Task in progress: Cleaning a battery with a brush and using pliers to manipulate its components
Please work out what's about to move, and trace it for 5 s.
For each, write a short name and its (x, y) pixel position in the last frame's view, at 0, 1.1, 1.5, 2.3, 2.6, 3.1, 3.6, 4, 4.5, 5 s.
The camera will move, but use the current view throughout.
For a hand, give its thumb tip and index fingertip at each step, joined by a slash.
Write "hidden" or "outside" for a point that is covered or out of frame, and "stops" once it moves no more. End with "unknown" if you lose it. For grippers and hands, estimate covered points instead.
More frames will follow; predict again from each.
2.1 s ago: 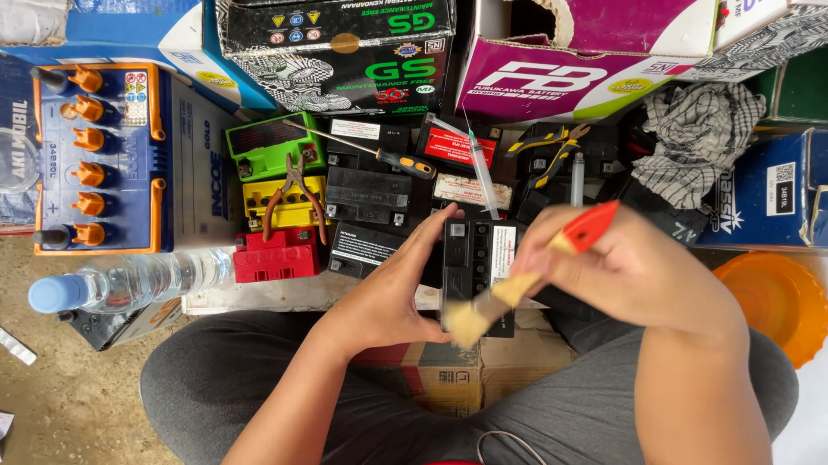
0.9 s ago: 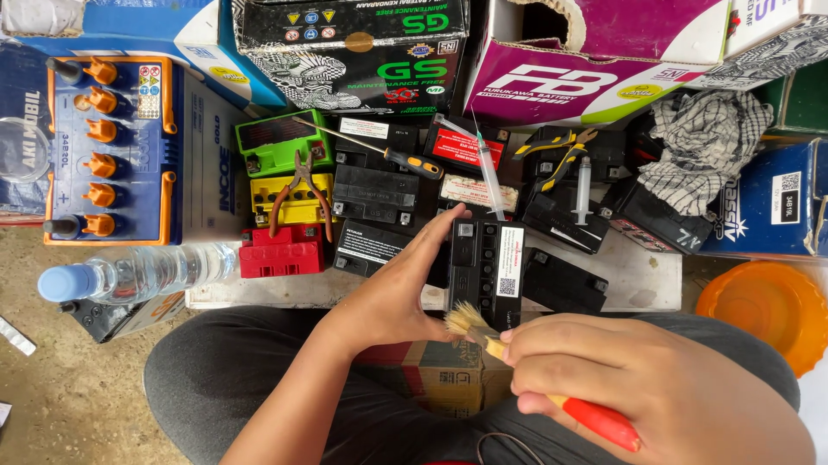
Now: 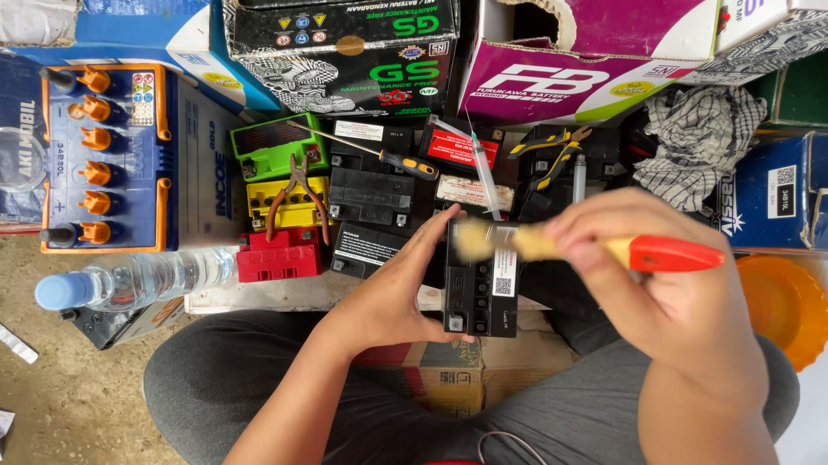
wooden paintbrush with red handle end: (582, 247) (575, 257) (613, 193) (662, 170) (589, 224) (644, 160) (588, 183) (589, 228) (642, 178) (605, 175)
small black battery with ribbed end and QR label: (481, 279) (481, 277) (482, 277) (482, 278) (481, 277) (478, 265) (422, 265) (420, 264) (421, 274) (415, 269)
left hand: (468, 347)/(455, 211) (468, 344)/(453, 210) (469, 343)/(453, 208) (470, 344)/(453, 209) (469, 348)/(452, 206) (478, 331)/(457, 207) (368, 304)/(409, 212) (359, 280)/(417, 233) (350, 278)/(423, 236) (342, 270)/(417, 234)
right hand: (579, 245)/(567, 244) (585, 240)/(560, 254) (624, 172)/(602, 183) (683, 141)/(655, 157) (595, 203)/(569, 215) (674, 138)/(654, 142) (599, 164)/(577, 171) (639, 207)/(612, 215) (671, 159)/(651, 157) (613, 157)/(594, 168)

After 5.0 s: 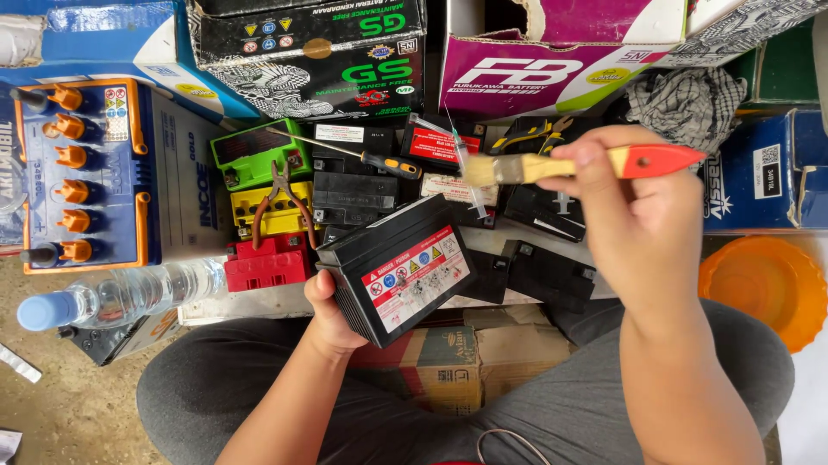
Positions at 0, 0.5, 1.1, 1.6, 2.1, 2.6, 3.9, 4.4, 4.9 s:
wooden paintbrush with red handle end: (577, 164) (552, 185) (529, 192) (541, 223) (613, 165) (542, 184) (540, 179) (472, 234) (474, 222)
small black battery with ribbed end and QR label: (399, 269) (402, 278) (405, 283) (404, 277) (392, 270) (409, 278) (402, 260) (434, 270) (449, 273)
left hand: (323, 274)/(400, 233) (330, 282)/(402, 244) (335, 285)/(401, 247) (328, 277)/(412, 238) (316, 276)/(387, 233) (345, 287)/(413, 252) (346, 265)/(407, 229) (433, 320)/(421, 215) (459, 322)/(420, 219)
right hand: (583, 146)/(567, 157) (560, 169)/(542, 171) (552, 167)/(529, 177) (571, 210)/(547, 212) (639, 142)/(618, 147) (557, 163)/(541, 170) (548, 161)/(528, 167) (498, 262)/(474, 238) (518, 232)/(490, 226)

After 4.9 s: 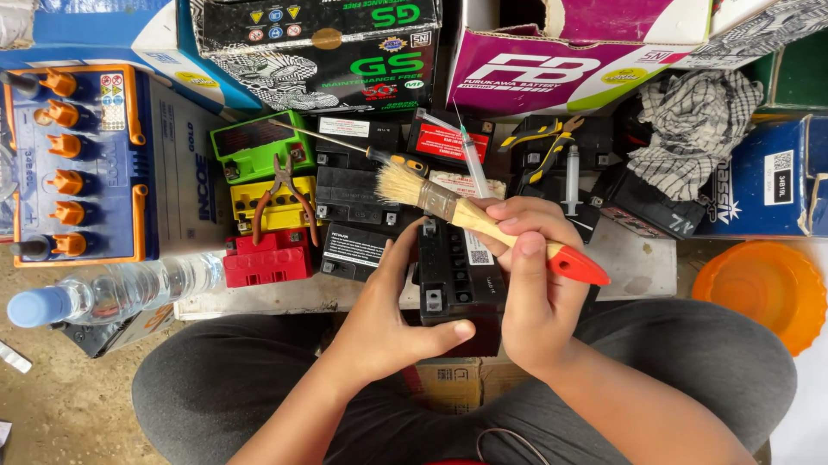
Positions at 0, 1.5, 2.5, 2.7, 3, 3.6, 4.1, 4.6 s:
wooden paintbrush with red handle end: (489, 227) (560, 283) (591, 369) (559, 293) (555, 271) (552, 282) (520, 280) (526, 241)
small black battery with ribbed end and QR label: (461, 278) (448, 259) stops
left hand: (469, 328)/(429, 221) (463, 310)/(430, 203) (459, 307)/(425, 201) (453, 309)/(428, 200) (459, 312)/(423, 201) stops
right hand: (536, 239)/(505, 231) (557, 325)/(525, 306) (587, 398)/(554, 387) (549, 304)/(528, 290) (549, 290)/(531, 273) (546, 292)/(530, 288) (520, 280)/(503, 285) (533, 229)/(516, 232)

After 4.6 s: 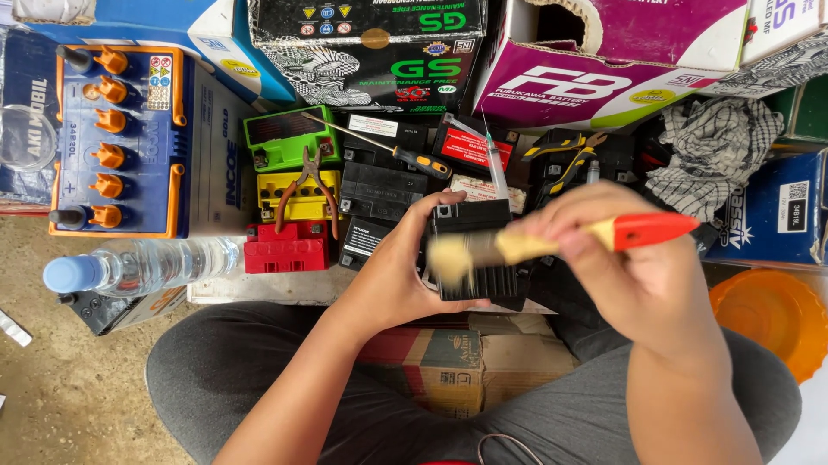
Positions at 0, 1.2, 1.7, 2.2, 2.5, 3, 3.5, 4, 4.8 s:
wooden paintbrush with red handle end: (561, 242) (576, 238) (614, 197) (597, 234) (581, 204) (551, 264) (561, 233) (565, 225) (541, 265)
right hand: (570, 229)/(551, 232) (589, 226)/(567, 233) (636, 171)/(609, 181) (612, 214)/(593, 224) (598, 183)/(573, 191) (558, 253)/(539, 259) (574, 220)/(552, 226) (579, 214)/(561, 215) (547, 254)/(529, 264)

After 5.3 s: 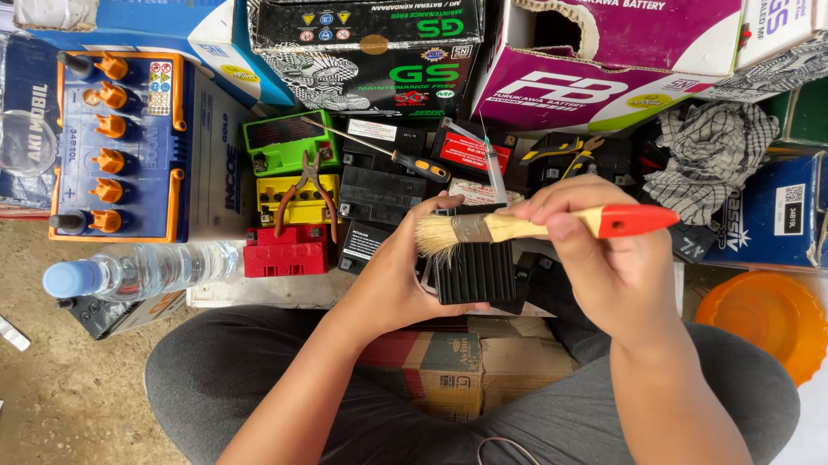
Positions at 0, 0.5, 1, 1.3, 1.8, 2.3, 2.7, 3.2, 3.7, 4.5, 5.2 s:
wooden paintbrush with red handle end: (546, 226) (574, 257) (605, 200) (603, 186) (583, 231) (574, 244) (589, 213) (570, 257) (582, 203) (567, 226) (580, 232)
right hand: (558, 214)/(542, 217) (587, 249)/(566, 261) (626, 176)/(606, 188) (624, 168)/(602, 172) (593, 222)/(569, 225) (590, 226)/(565, 237) (603, 198)/(580, 200) (577, 246)/(559, 259) (595, 185)/(573, 189) (575, 219)/(560, 218) (586, 216)/(566, 220)

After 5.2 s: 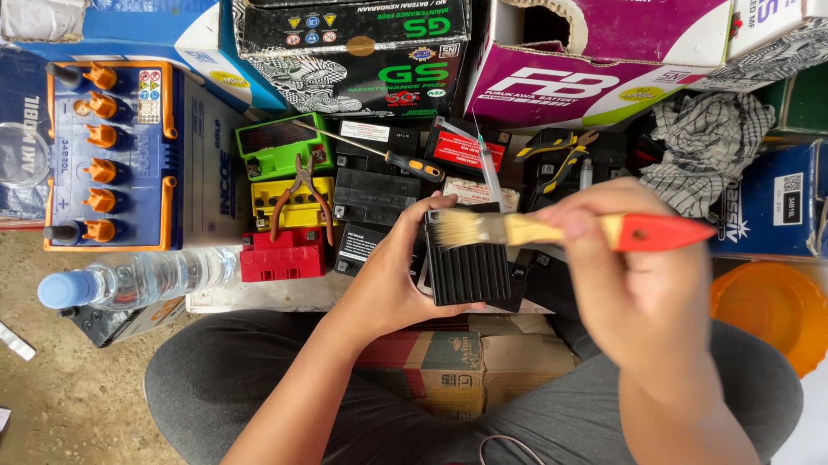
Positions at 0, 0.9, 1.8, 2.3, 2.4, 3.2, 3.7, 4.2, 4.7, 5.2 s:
wooden paintbrush with red handle end: (569, 230) (669, 222) (597, 305) (620, 290) (639, 239) (603, 260) (582, 235) (585, 229) (588, 225) (594, 248)
right hand: (575, 214)/(555, 218) (706, 204)/(685, 206) (588, 313)/(568, 312) (624, 294)/(595, 294) (651, 230)/(627, 235) (614, 253)/(585, 263) (599, 228)/(578, 228) (598, 220)/(578, 226) (601, 214)/(578, 217) (602, 240)/(579, 246)

